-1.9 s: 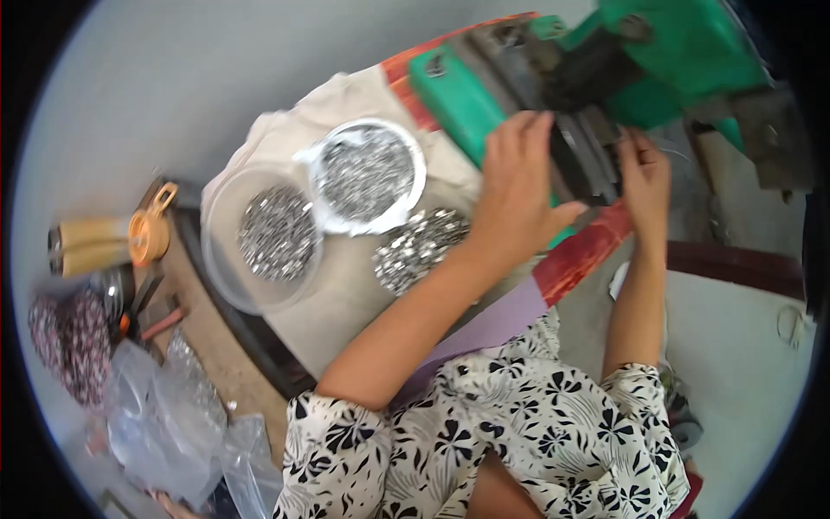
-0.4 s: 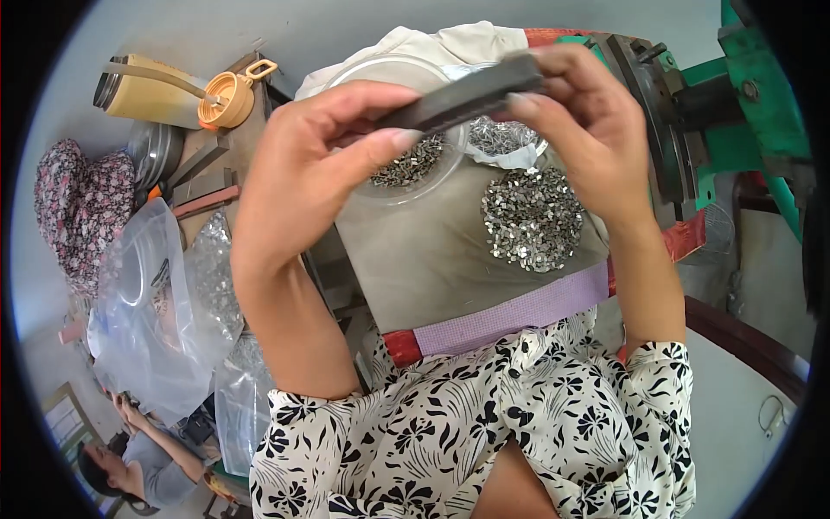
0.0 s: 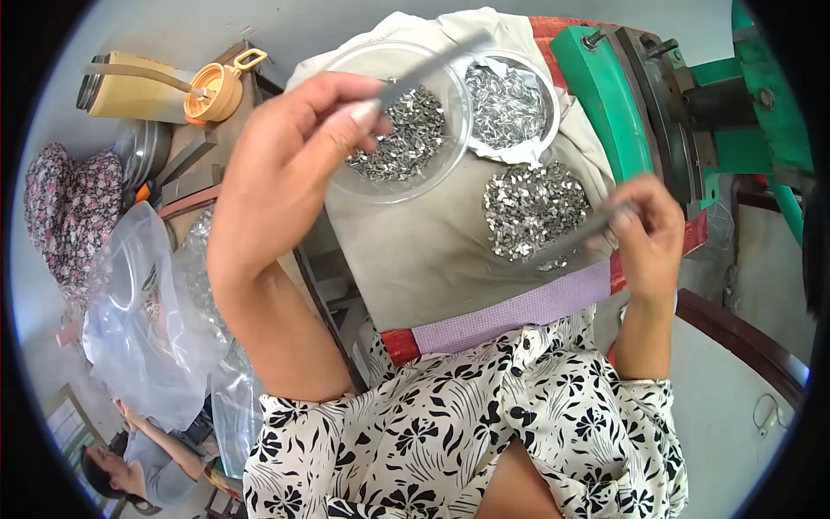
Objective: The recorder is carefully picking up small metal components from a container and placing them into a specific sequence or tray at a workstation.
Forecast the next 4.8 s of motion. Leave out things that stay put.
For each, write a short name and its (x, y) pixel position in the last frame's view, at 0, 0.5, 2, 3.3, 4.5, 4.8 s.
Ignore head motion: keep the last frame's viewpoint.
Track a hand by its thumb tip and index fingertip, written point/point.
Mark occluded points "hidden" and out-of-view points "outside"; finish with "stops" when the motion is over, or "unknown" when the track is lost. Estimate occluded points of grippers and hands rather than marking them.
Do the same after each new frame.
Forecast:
slotted dark metal jig bar: (418, 73) (519, 303) (509, 306) stops
plain flat dark metal bar: (573, 237) (618, 259) hidden (621, 255) stops
left hand: (367, 116)/(380, 97) (497, 305)/(485, 310) (523, 170)/(521, 165) (440, 273)/(442, 263) (445, 290)/(444, 278) (449, 287)/(451, 279)
right hand: (605, 213)/(606, 204) (631, 256)/(641, 244) (541, 201)/(549, 193) (529, 274)/(528, 263) (497, 284)/(495, 275) (503, 298)/(503, 290)

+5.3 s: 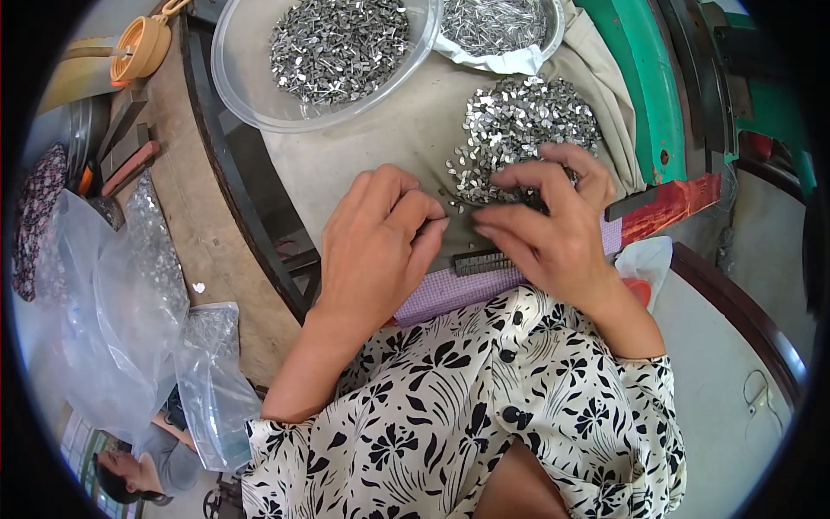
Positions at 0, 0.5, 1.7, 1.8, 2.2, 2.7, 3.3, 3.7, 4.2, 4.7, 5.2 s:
left hand: (433, 230)/(425, 217) (455, 280)/(450, 265) (465, 279)/(463, 265) (468, 280)/(464, 264) (439, 250)/(436, 232) (432, 228)/(432, 219) (414, 236)/(419, 225) (429, 227)/(423, 216) (458, 277)/(455, 265) (467, 281)/(464, 261) (459, 285)/(456, 258)
right hand: (488, 238)/(487, 222) (496, 246)/(493, 238) (521, 214)/(515, 202) (527, 215)/(521, 204) (492, 226)/(492, 218) (506, 248)/(500, 235) (488, 223)/(487, 216) (511, 276)/(513, 267) (505, 244)/(512, 239) (501, 231)/(497, 219) (463, 197)/(459, 189)

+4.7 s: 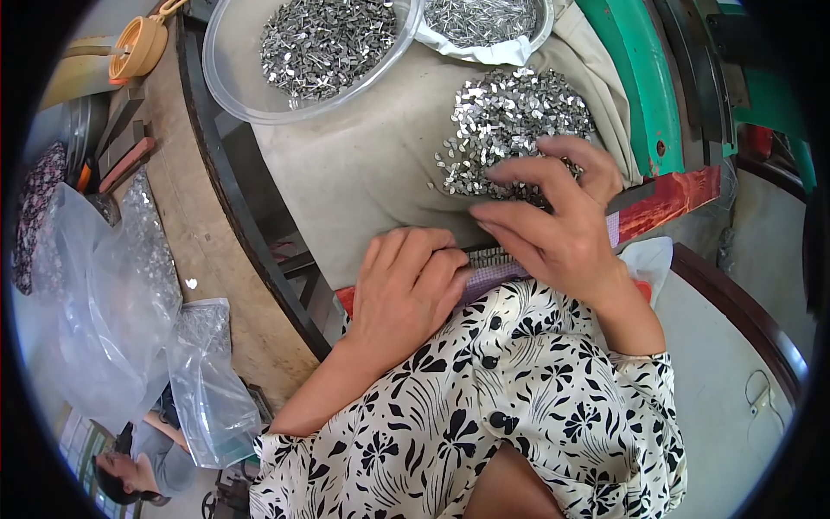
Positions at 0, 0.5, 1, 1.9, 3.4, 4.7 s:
left hand: (458, 278)/(454, 257) (451, 282)/(447, 254) (461, 274)/(465, 262) (477, 274)/(481, 257) (423, 211)/(429, 193) (421, 226)/(419, 212)
right hand: (492, 226)/(486, 213) (452, 191)/(448, 183) (515, 264)/(519, 256) (524, 225)/(524, 213) (510, 233)/(515, 226) (477, 205)/(469, 193)

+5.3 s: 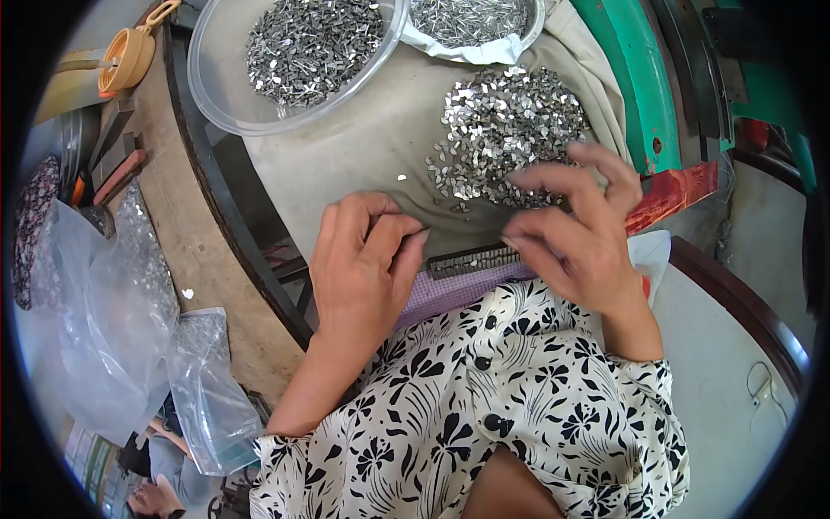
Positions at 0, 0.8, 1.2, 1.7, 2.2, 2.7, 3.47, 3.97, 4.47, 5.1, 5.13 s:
slotted dark metal jig bar: (475, 261) (490, 259) (499, 255) (482, 259) (477, 264) (477, 263) (477, 263) (490, 260) stops
left hand: (410, 240)/(406, 229) (466, 270)/(461, 256) (476, 275)/(473, 252) (454, 281)/(445, 255) (446, 287)/(436, 260) (425, 251)/(422, 232) (422, 262)/(425, 250) (463, 281)/(463, 263) (469, 277)/(467, 260) (464, 225)/(468, 212) (466, 224)/(469, 211)
right hand: (517, 238)/(520, 231) (495, 224)/(499, 215) (514, 215)/(512, 207) (504, 215)/(490, 206) (483, 214)/(479, 203) (516, 221)/(511, 209) (476, 214)/(476, 208) (527, 259)/(532, 252) (502, 223)/(503, 212) (526, 229)/(530, 215) (524, 230)/(530, 216)

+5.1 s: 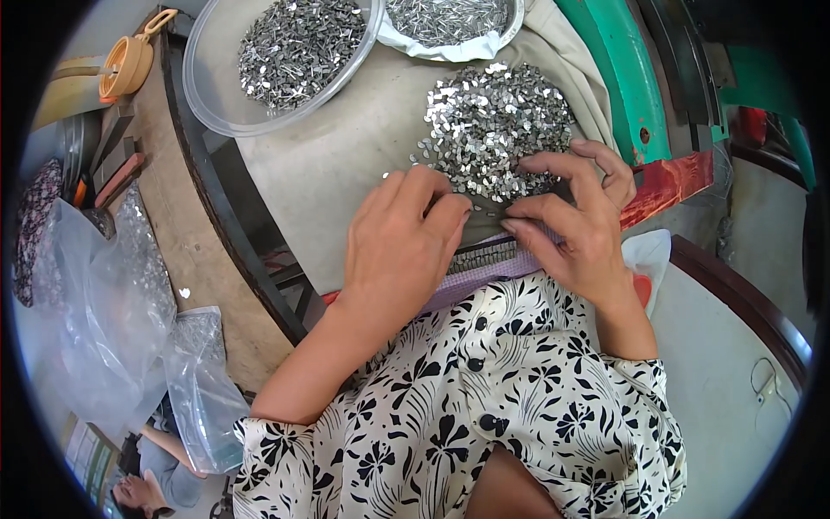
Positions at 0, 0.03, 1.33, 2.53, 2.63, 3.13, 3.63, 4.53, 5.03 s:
slotted dark metal jig bar: (477, 256) (477, 256) (477, 256) (502, 246) (501, 247) (471, 257) (469, 255) (443, 267) (462, 260)
left hand: (452, 222)/(456, 209) (454, 221)/(457, 208) (450, 226)/(450, 216) (491, 265)/(492, 250) (491, 267)/(491, 248) (442, 283)/(437, 261) (448, 281)/(442, 264) (424, 294)/(413, 274) (414, 290)/(408, 275)
right hand: (516, 225)/(519, 211) (514, 227)/(519, 212) (512, 225)/(514, 222) (533, 262)/(534, 249) (532, 263)/(533, 250) (515, 267)/(515, 257) (509, 274)/(504, 266) (482, 270)/(484, 267) (513, 269)/(515, 258)

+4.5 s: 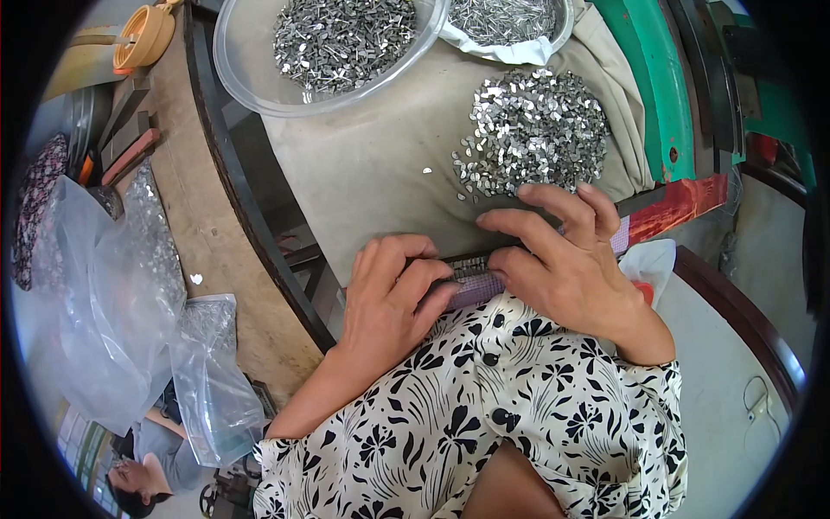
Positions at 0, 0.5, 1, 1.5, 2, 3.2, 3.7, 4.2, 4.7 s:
slotted dark metal jig bar: (472, 266) (493, 261) (479, 265) (487, 263) (470, 267) (495, 260) (476, 267) stops
left hand: (448, 291)/(441, 271) (440, 286)/(436, 272) (442, 287)/(437, 274) (438, 284)/(435, 271) (434, 287)/(438, 271) (437, 275)/(447, 261) (418, 274)/(417, 257) (440, 292)/(440, 270) (442, 289)/(442, 270)
right hand: (509, 272)/(511, 269) (539, 273)/(542, 262) (509, 286)/(498, 272) (521, 283)/(512, 269) (490, 283)/(481, 272) (547, 269)/(554, 253) (495, 285)/(493, 273) (503, 233)/(505, 226) (501, 242)/(511, 234)

